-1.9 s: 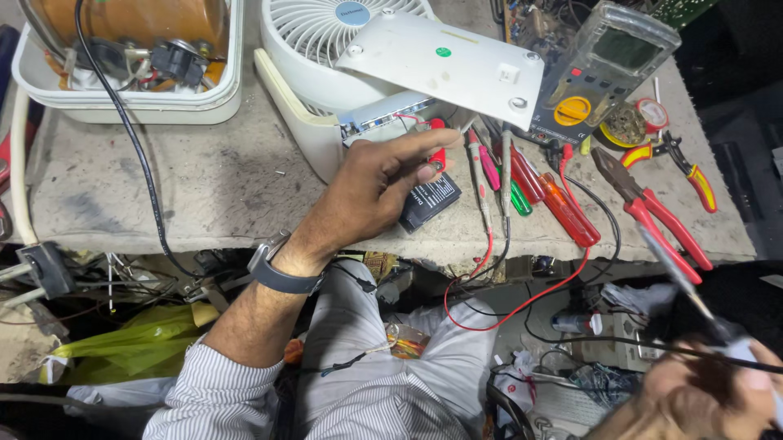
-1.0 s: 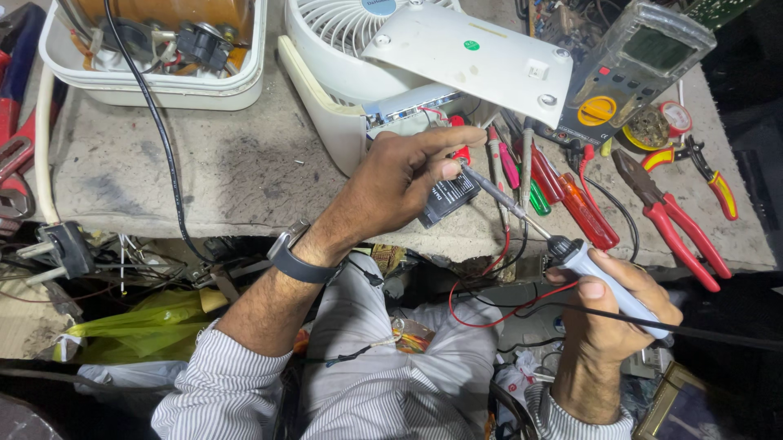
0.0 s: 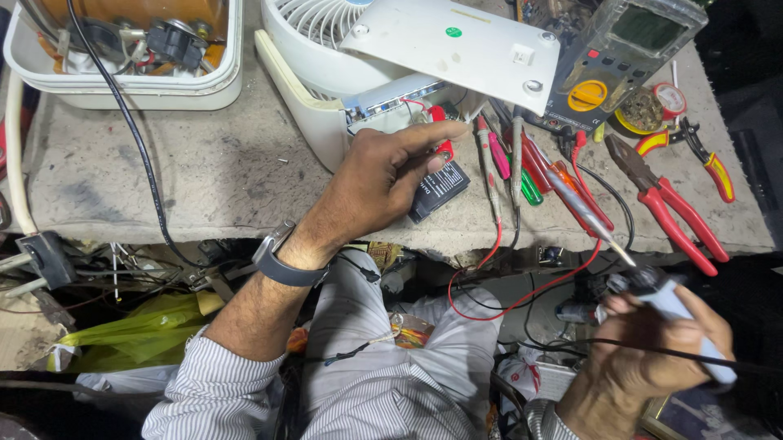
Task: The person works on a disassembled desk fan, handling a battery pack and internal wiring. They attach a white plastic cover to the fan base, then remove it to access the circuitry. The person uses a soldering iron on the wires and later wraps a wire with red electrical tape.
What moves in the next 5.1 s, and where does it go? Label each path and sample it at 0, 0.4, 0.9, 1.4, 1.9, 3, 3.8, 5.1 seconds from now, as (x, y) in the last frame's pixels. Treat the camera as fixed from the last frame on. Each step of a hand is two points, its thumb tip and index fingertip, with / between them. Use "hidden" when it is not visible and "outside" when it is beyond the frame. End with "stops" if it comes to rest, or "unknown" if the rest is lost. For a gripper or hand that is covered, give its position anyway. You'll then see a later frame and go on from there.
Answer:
soldering iron with pale blue handle: (653, 288) outside (733, 307) (705, 302) stops
white desk fan: (343, 51) (343, 51) (343, 51) (343, 51) (343, 51) (343, 51) (360, 47) (352, 47)
red cylindrical battery cell: (442, 133) (409, 134) stops
left hand: (440, 164)/(464, 125) (432, 162)/(464, 127) (446, 187)/(457, 149) (424, 207)/(438, 169) (332, 193)/(326, 185) (356, 139)/(325, 73) (368, 134)/(339, 39) (374, 159)/(366, 94)
right hand: (686, 330)/(679, 300) outside/(782, 416) (734, 317)/(711, 311) (703, 279)/(698, 290) (537, 102)/(523, 48) (543, 74)/(530, 64) (540, 73)/(535, 65) (545, 79)/(531, 64)

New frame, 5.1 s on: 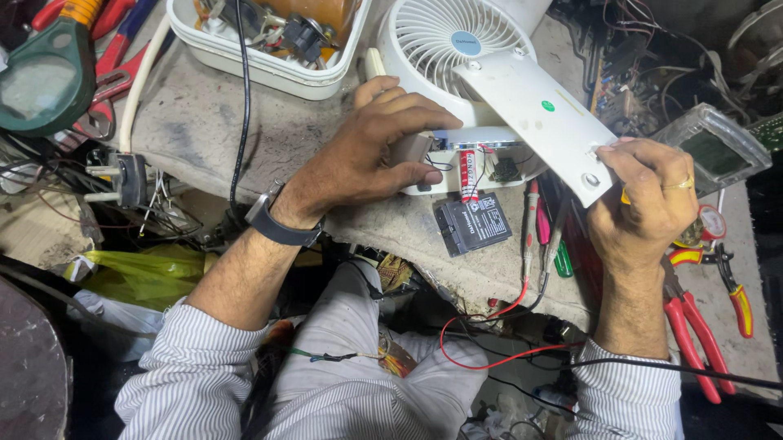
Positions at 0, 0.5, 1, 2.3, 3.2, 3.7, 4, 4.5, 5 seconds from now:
white plastic base cover: (538, 120) (537, 122) (536, 120) (543, 119) (548, 116) (549, 117) (569, 123) (584, 139) (589, 155)
white desk fan: (453, 88) (449, 93) (451, 89) (455, 87) (455, 78) (457, 78) (457, 84) (461, 91) (488, 103)
red cylindrical battery cell: (467, 174) (467, 174) (467, 174) (467, 174) (467, 174) (467, 174) (467, 174) (471, 194) (487, 231)
left hand: (442, 188)/(455, 131) (438, 198)/(446, 135) (437, 195)/(451, 129) (478, 147)/(458, 132) (475, 138)/(486, 123) (472, 135)/(466, 111) (461, 135)/(415, 62) (470, 167)/(427, 95) (479, 217)/(438, 147)
right hand: (612, 168)/(606, 153) (607, 168)/(605, 159) (601, 164)/(605, 154) (622, 175)/(614, 159) (607, 169)/(614, 153) (608, 164)/(626, 140) (628, 182)/(629, 169) (549, 215)/(613, 190) (502, 257)/(563, 195)

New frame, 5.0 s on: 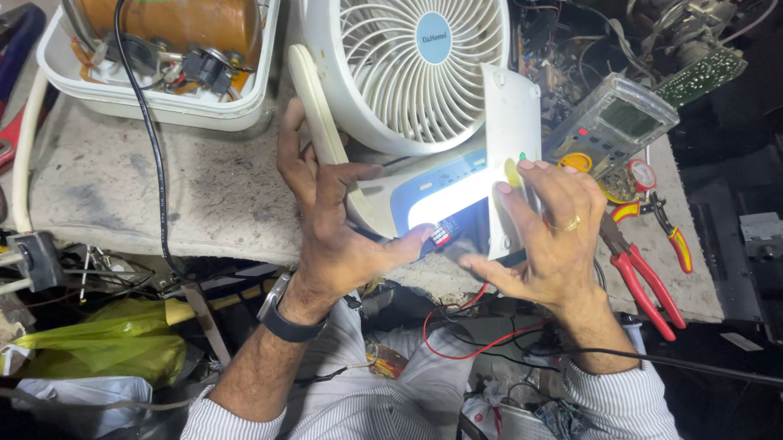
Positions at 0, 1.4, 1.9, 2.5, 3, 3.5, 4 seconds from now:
white plastic base cover: (514, 153) (513, 117) (528, 121) (542, 136) (528, 173) (522, 198) (523, 201)
right hand: (457, 257)/(501, 188) (427, 242)/(423, 190) (426, 231)/(450, 168) (449, 228)/(481, 166) (452, 232)/(485, 165) (454, 236)/(486, 163) (454, 238)/(489, 163)

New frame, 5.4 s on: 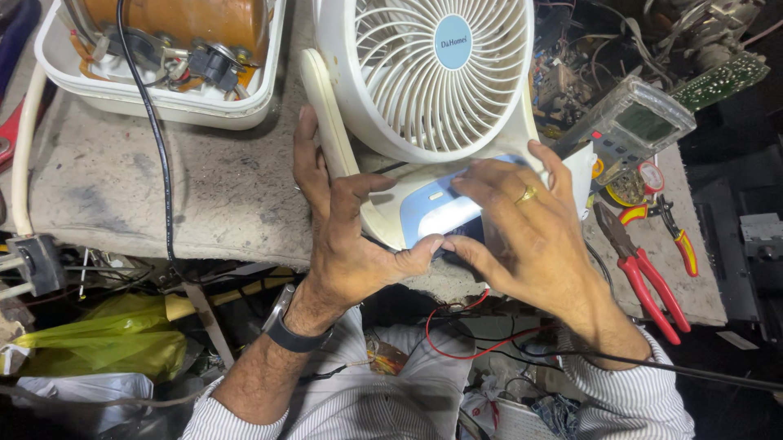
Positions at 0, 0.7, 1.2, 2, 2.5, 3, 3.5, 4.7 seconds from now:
white desk fan: (425, 115) (426, 116) (421, 114) (420, 110) (418, 111) (421, 112) (418, 111) (425, 135)
right hand: (446, 247)/(460, 186) (443, 243)/(436, 201) (466, 236)/(489, 165) (508, 186)/(497, 167) (513, 179)/(502, 164) (508, 181)/(497, 166) (487, 194)/(485, 166) (445, 286)/(424, 257)

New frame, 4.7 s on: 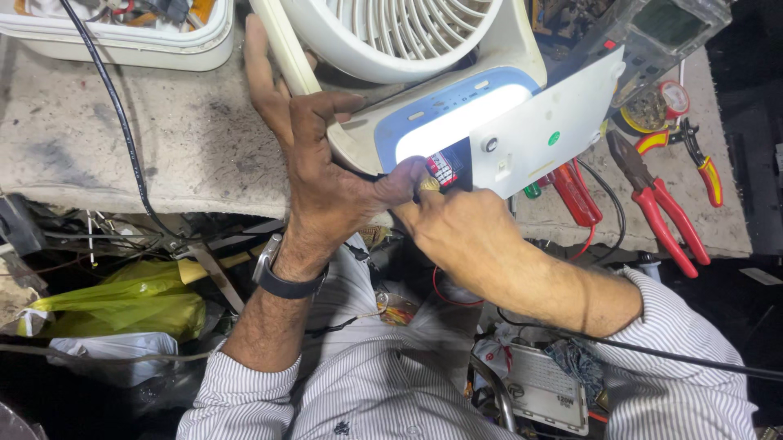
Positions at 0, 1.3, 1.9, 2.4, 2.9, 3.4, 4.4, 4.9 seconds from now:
white plastic base cover: (544, 130) (544, 130) (544, 130) (544, 130) (544, 130) (544, 130) (544, 130) (523, 164)
white desk fan: (398, 49) (393, 25) (388, 25) (394, 34) (395, 31) (400, 35) (402, 36) (398, 30)
red cylindrical battery cell: (440, 170) (426, 190) (442, 169) (438, 176) hidden hidden hidden (440, 182)
left hand: (423, 161)/(346, 96) (420, 167)/(351, 106) (420, 161)/(352, 101) (419, 167)/(353, 116) (428, 174)/(358, 111) (426, 177)/(356, 115) (433, 177)/(361, 111) (428, 178)/(365, 110)
right hand: (439, 228)/(416, 199) outside outside (569, 65)/(604, 65) (436, 182)/(444, 133) (432, 174)/(427, 123) (434, 178)/(428, 127) (493, 160)/(527, 77)

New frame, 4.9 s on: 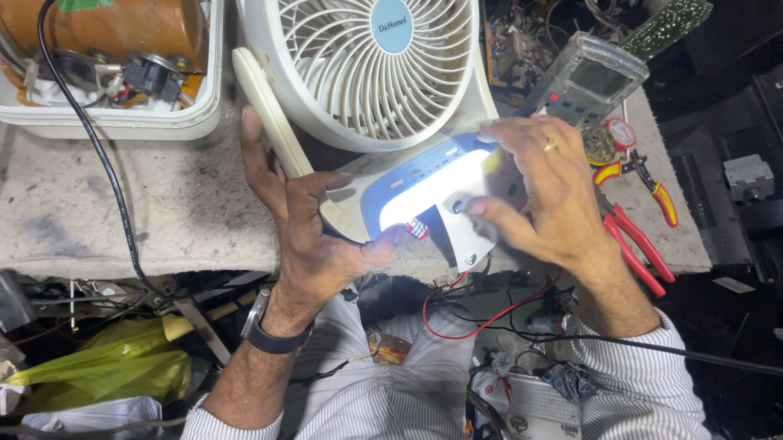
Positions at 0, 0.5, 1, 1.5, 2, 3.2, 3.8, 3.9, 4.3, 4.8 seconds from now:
left hand: (406, 225)/(344, 171) (406, 223)/(341, 170) (402, 221)/(333, 168) (403, 222)/(336, 168) (404, 222)/(337, 169) (401, 214)/(329, 164) stops
right hand: (463, 207)/(484, 134) (456, 216)/(461, 147) (462, 222)/(463, 142) (470, 195)/(465, 147) (480, 166)/(462, 147) (461, 227)/(456, 143) stops

